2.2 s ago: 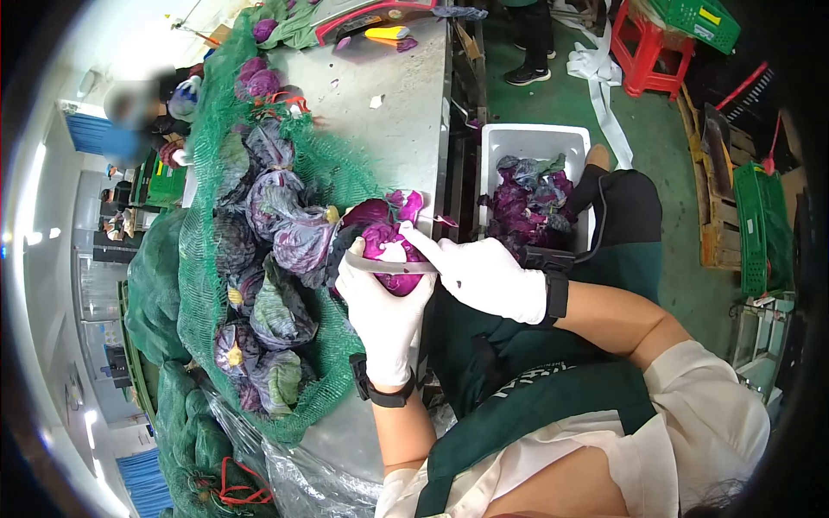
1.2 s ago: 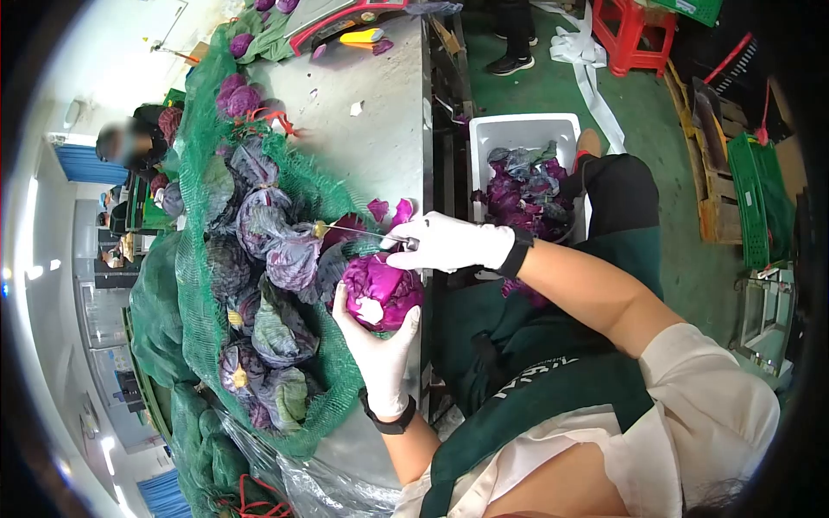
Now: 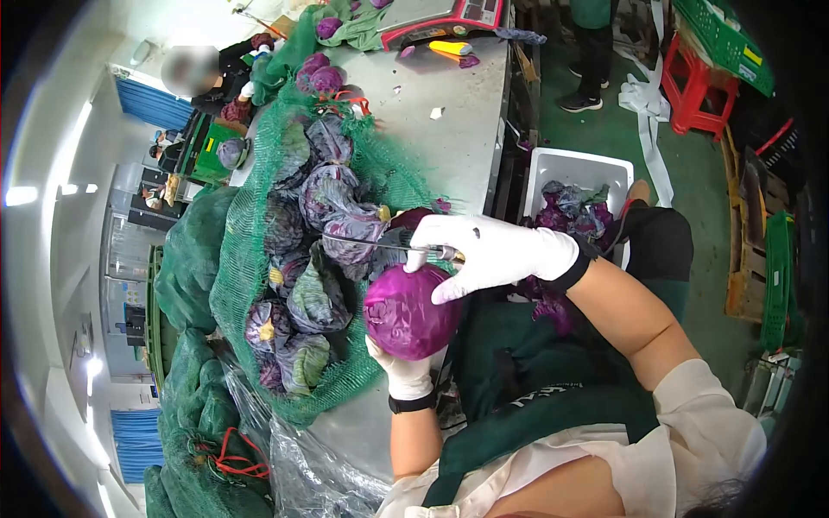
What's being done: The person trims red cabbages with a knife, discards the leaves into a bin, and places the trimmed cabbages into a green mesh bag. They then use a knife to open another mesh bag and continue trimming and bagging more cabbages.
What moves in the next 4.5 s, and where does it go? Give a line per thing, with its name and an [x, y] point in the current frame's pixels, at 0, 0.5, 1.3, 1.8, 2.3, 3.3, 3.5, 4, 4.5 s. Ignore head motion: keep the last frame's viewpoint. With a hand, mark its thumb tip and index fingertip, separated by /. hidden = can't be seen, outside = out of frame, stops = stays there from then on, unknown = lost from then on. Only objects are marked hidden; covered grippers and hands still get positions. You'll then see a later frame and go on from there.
curved knife: [399, 247] [451, 228] [434, 246] [469, 206] [434, 271] [518, 178] [422, 244] [429, 252] [423, 250]
trimmed red cabbage: [409, 311] [390, 287] [423, 276] [434, 275] [423, 282] [409, 301] [421, 297] [424, 292] [416, 295]
left hand: [371, 335]/[380, 286] [342, 306]/[380, 274] [460, 298]/[387, 260] [460, 287]/[398, 260] [454, 305]/[383, 273] [439, 326]/[367, 294] [443, 325]/[385, 283] [445, 319]/[393, 271] [442, 323]/[375, 268]
right hand: [436, 304]/[416, 265] [454, 262]/[448, 258] [460, 265]/[439, 235] [484, 226]/[471, 199] [460, 296]/[436, 246] [527, 207]/[522, 171] [442, 272]/[445, 241] [446, 265]/[443, 259] [444, 263]/[449, 263]

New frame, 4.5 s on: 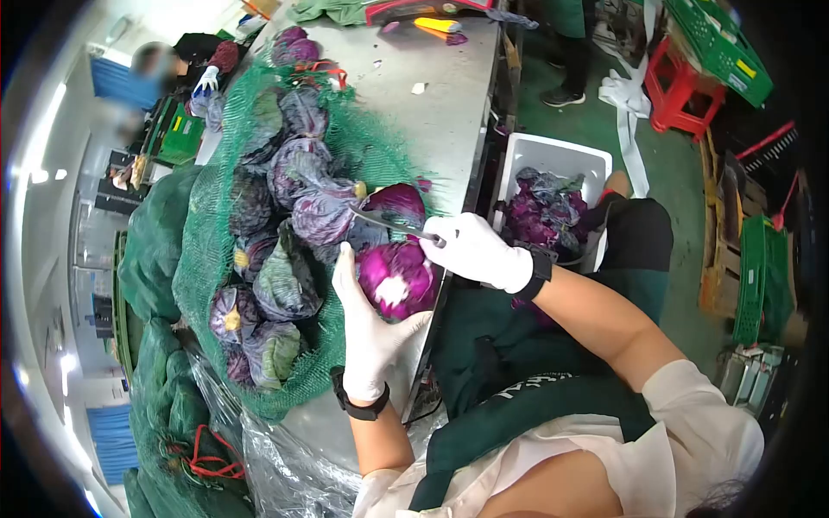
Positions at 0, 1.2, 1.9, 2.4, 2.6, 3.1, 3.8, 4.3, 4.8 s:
curved knife: [404, 229] [502, 198] [393, 252] [428, 235] [382, 256] [380, 270] [489, 209] [396, 265] [439, 215]
trimmed red cabbage: [398, 278] [370, 297] [385, 294] [371, 283] [372, 283] [377, 278] [375, 297] [406, 303] [392, 311]
left hand: [425, 309]/[352, 249] [397, 335]/[334, 278] [416, 334]/[353, 269] [370, 303]/[333, 268] [359, 289]/[335, 265] [365, 281]/[340, 261] [373, 332]/[337, 268] [435, 337]/[372, 268] [410, 343]/[356, 283]
right hand: [427, 244]/[432, 244] [520, 223]/[516, 207] [418, 273]/[420, 275] [458, 270]/[451, 236] [406, 297]/[404, 266] [410, 291]/[408, 271] [499, 241]/[502, 223] [416, 301]/[415, 265] [466, 246]/[460, 240]

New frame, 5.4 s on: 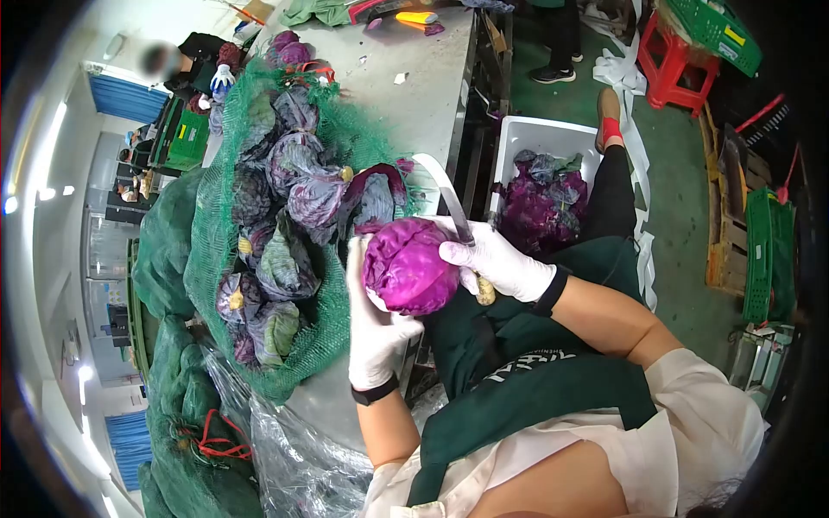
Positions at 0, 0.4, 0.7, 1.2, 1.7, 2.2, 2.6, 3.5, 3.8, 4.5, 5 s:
curved knife: [456, 215] [449, 213] [429, 194] [483, 175] [522, 187] [556, 207] [519, 221] [385, 227] [391, 228] [406, 231] hidden
trimmed red cabbage: [409, 265] [402, 291] [377, 282] [366, 240] [378, 203] [379, 87] [325, 29] stops
leafy red cabbage: [317, 202] [317, 202] [317, 202] [317, 202] [317, 202] [317, 202] [325, 205] [368, 248] [367, 244] [373, 239] [365, 231]
left hand: [433, 332]/[360, 240] [405, 340]/[374, 274] [351, 329]/[371, 261] [391, 264]/[324, 210] [424, 198]/[351, 148] [350, 94]/[354, 91] [340, 218]/[309, 187] [386, 273]/[331, 231] [387, 269]/[329, 232] [399, 273]/[335, 245] [367, 255]/[316, 225]
right hand: [434, 251]/[417, 229] [448, 243]/[437, 239] [439, 236]/[430, 226] [493, 216]/[490, 209] [529, 220]/[526, 212] [559, 232]/[552, 226] [536, 244]/[533, 236] [411, 241]/[411, 233] [409, 241]/[406, 225] [420, 244]/[398, 196] [425, 244]/[409, 208]

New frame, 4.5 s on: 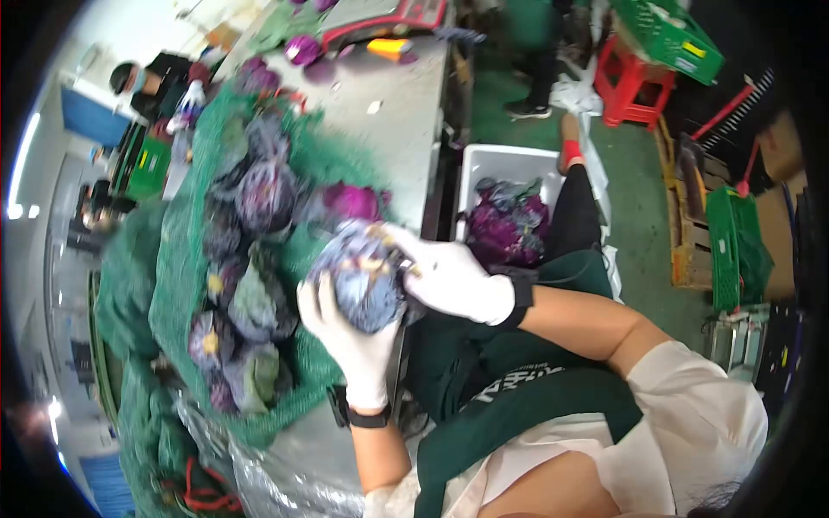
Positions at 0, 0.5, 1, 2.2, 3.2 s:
curved knife: [395, 263] hidden hidden [406, 225] [364, 273]
leafy red cabbage: [361, 273] [354, 264] [343, 303] [359, 305] [348, 298]
left hand: [389, 306]/[324, 281] [356, 290]/[304, 259] [361, 319]/[301, 299] [393, 325]/[321, 297] [371, 324]/[309, 289]
right hand: [410, 275]/[385, 227] [412, 275]/[394, 240] [443, 257]/[430, 229] [423, 241]/[408, 227] [393, 292]/[395, 285]

